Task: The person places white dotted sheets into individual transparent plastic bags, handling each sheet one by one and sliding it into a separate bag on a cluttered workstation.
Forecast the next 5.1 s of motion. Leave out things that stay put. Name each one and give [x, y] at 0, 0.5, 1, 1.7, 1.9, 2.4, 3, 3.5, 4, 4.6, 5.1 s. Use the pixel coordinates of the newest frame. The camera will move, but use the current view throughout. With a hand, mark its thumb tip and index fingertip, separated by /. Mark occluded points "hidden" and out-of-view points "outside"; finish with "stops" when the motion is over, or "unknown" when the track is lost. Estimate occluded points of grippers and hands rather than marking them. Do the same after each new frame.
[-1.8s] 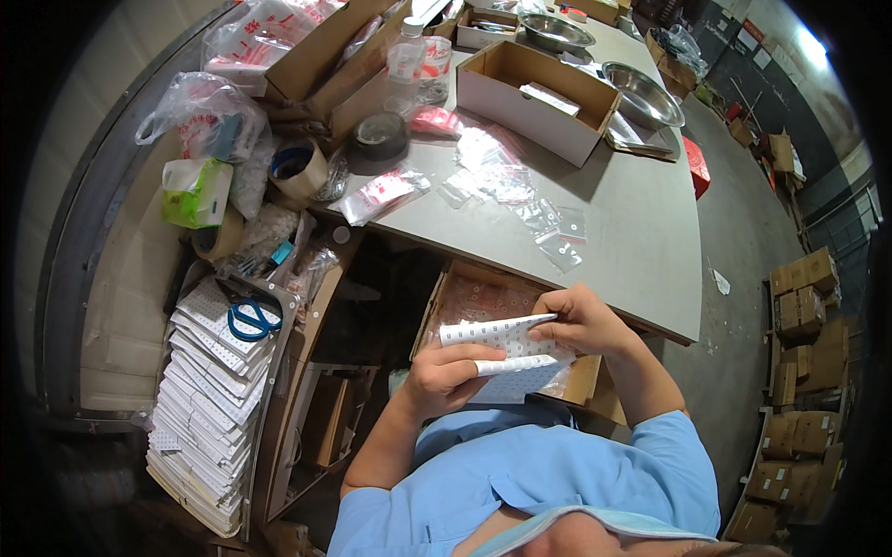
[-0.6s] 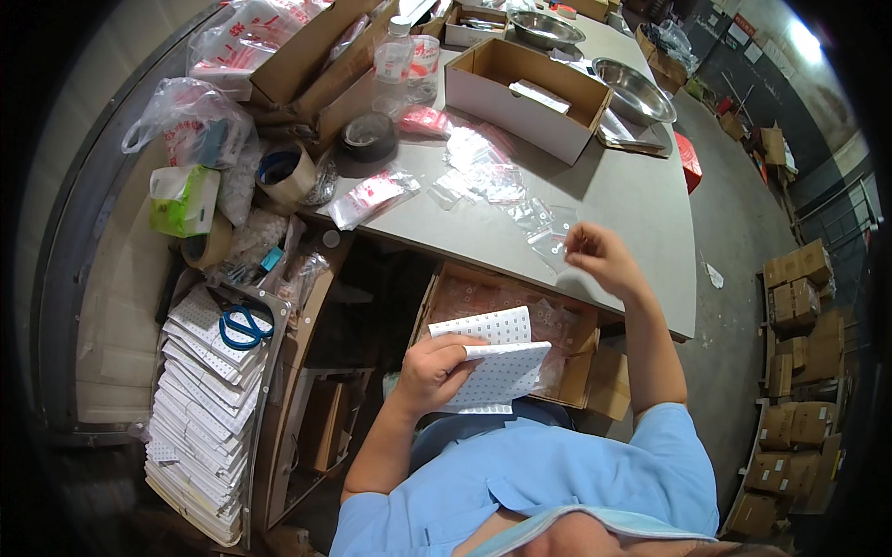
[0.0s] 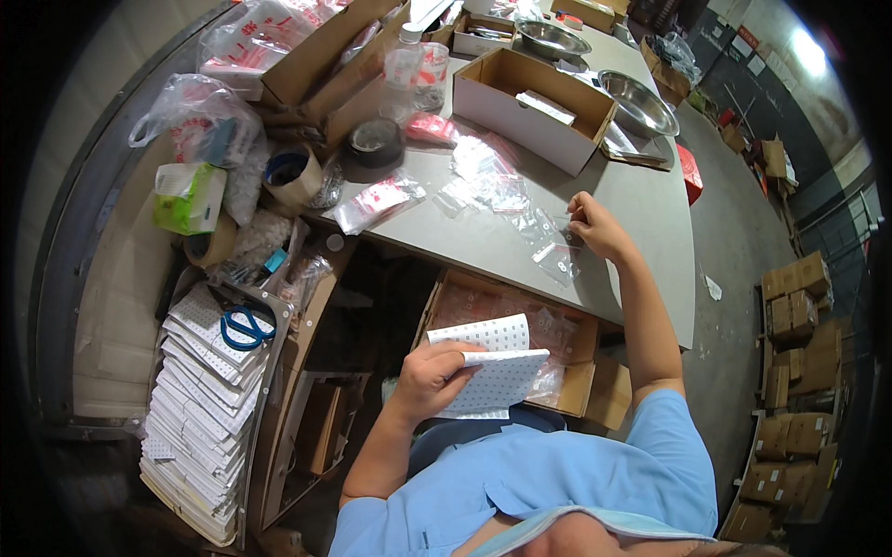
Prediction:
folded white dotted sticker sheet: [488, 365] [485, 366] [483, 365] [448, 369] [442, 365] [485, 335] [491, 347] [489, 349] [482, 353] [478, 355] [488, 356]
small clear zip bag: [531, 226] [531, 228] [537, 247] hidden hidden hidden hidden hidden hidden hidden hidden
left hand: [476, 366]/[479, 358] [473, 369]/[475, 361] [469, 368]/[473, 358] [421, 365]/[419, 352] [415, 361]/[411, 348] [458, 322]/[459, 310] [477, 333]/[473, 325] [474, 337]/[458, 344] [463, 343]/[455, 340] [460, 346]/[452, 343] [472, 349]/[463, 344]
right hand: [567, 225]/[572, 211] [536, 226]/[540, 220] [538, 259]/[535, 230] [460, 174]/[466, 146] [458, 218]/[462, 183] [584, 213]/[572, 202] [517, 324]/[517, 319] [569, 253]/[563, 235] [569, 242]/[565, 229] [575, 247]/[575, 236] [542, 238]/[548, 230]

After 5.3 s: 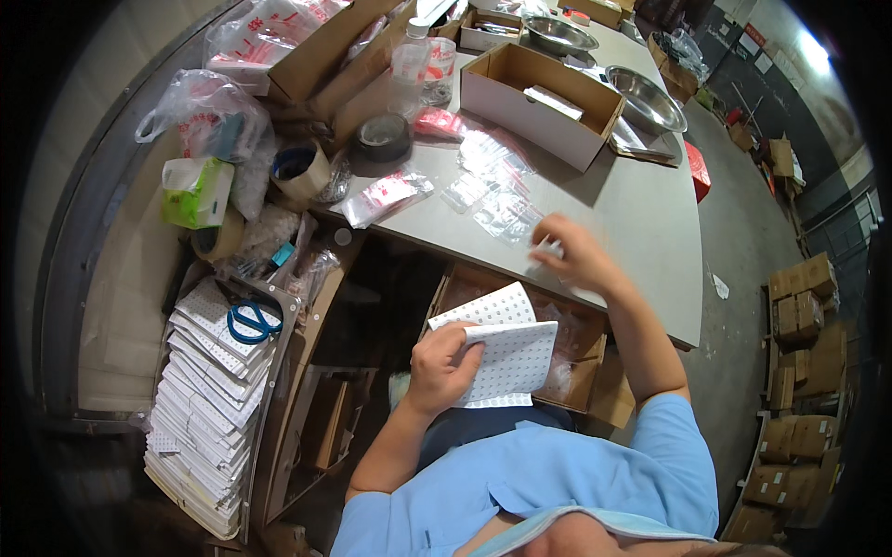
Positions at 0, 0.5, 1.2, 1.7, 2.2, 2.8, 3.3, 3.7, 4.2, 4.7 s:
folded white dotted sticker sheet: [500, 348] [495, 347] [508, 352] [511, 349] [505, 351] [498, 353] [478, 340] [479, 351] [483, 347] [469, 345]
small clear zip bag: hidden hidden hidden hidden hidden hidden hidden hidden [523, 227] [550, 228]
left hand: [482, 348]/[478, 338] [497, 365]/[508, 358] [501, 372]/[506, 367] [494, 367]/[503, 356] [488, 365]/[495, 353] [483, 364]/[488, 353] [454, 338]/[450, 332] [472, 344]/[468, 338] [468, 335]/[459, 335] [455, 336]/[443, 339]
right hand: [533, 261]/[535, 245] [519, 333]/[512, 316] [532, 341]/[526, 333] [572, 266]/[575, 244] [587, 253]/[592, 236] [556, 233]/[567, 228] [537, 302]/[533, 296] [491, 338]/[486, 327] [507, 310]/[507, 303] [567, 217]/[566, 195]

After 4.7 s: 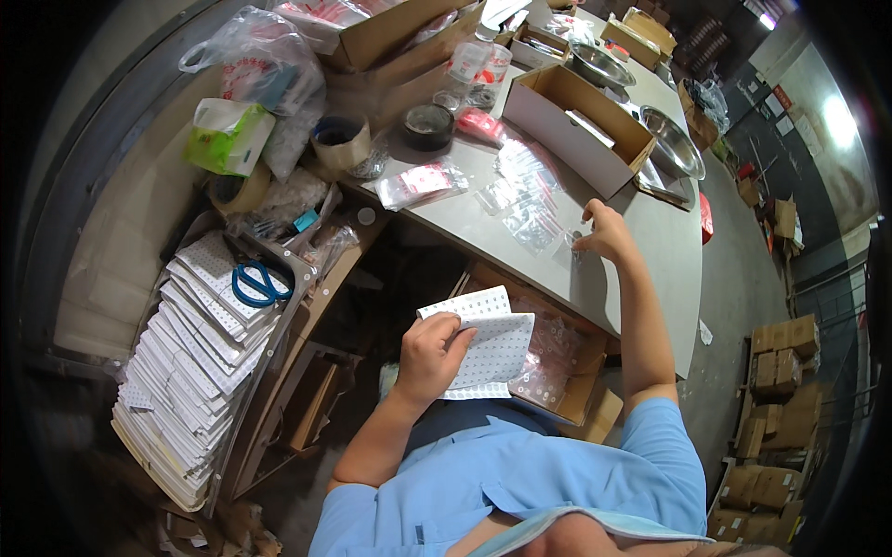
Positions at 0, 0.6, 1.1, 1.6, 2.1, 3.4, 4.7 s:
folded white dotted sticker sheet: [484, 343] [478, 339] [508, 343] [497, 345] [510, 344] [495, 347] [498, 338]
small clear zip bag: [573, 245] [580, 255] [580, 255] [580, 255] [573, 254] [562, 269] hidden
small clear zip bag: [539, 234] [550, 235] [549, 240] [549, 240] [549, 240] [552, 263] hidden
left hand: [472, 332]/[459, 333] [465, 330]/[448, 333] [499, 353]/[499, 346] [505, 359]/[510, 353] [497, 359]/[497, 351] [484, 352]/[486, 342] [494, 348]/[492, 343]
right hand: [584, 239]/[588, 218] [567, 240]/[575, 230] [516, 282]/[511, 271] [507, 332]/[503, 320] [575, 259]/[574, 243] [555, 282]/[555, 247] [509, 334]/[516, 325]

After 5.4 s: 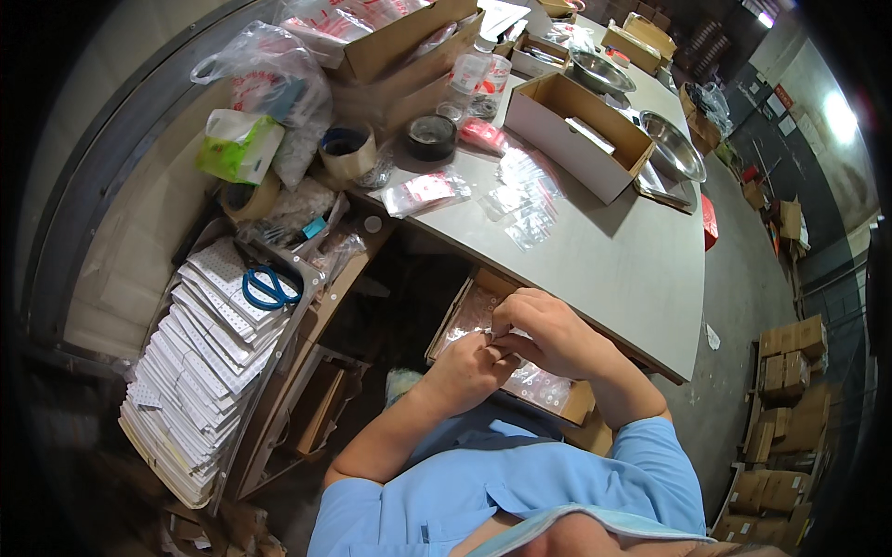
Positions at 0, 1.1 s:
right hand: [501, 345]/[498, 325] [538, 229]/[548, 217]

